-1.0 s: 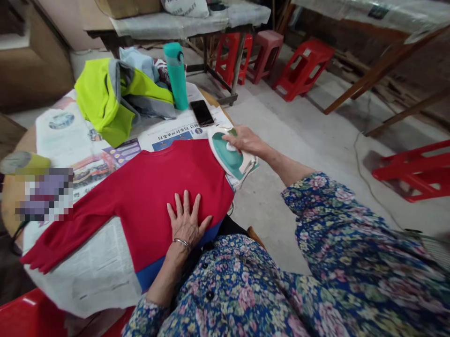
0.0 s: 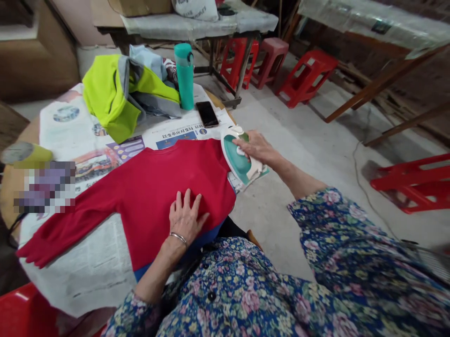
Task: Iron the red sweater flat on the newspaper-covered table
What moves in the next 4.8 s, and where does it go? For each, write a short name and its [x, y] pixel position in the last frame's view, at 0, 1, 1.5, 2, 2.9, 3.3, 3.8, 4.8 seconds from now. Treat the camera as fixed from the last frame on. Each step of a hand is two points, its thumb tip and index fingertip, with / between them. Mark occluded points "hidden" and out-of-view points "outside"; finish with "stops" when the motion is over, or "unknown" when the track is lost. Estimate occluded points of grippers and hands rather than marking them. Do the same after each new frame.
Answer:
teal and white steam iron: [241, 157] [226, 175] [241, 157] [244, 155] [203, 154] [214, 174] [199, 155] [207, 151]
left hand: [202, 208]/[197, 194] [214, 141]/[217, 140] [201, 141]/[195, 143] [194, 136]/[193, 135] [167, 179]/[157, 166] [167, 174]/[157, 162] [169, 171]/[158, 160] [172, 173]/[144, 156]
right hand: [231, 141]/[239, 147] [216, 166]/[221, 165] [233, 145]/[238, 147] [238, 139]/[247, 143] [190, 142]/[201, 144] [203, 162]/[212, 162] [186, 146]/[194, 147] [195, 144]/[203, 143]

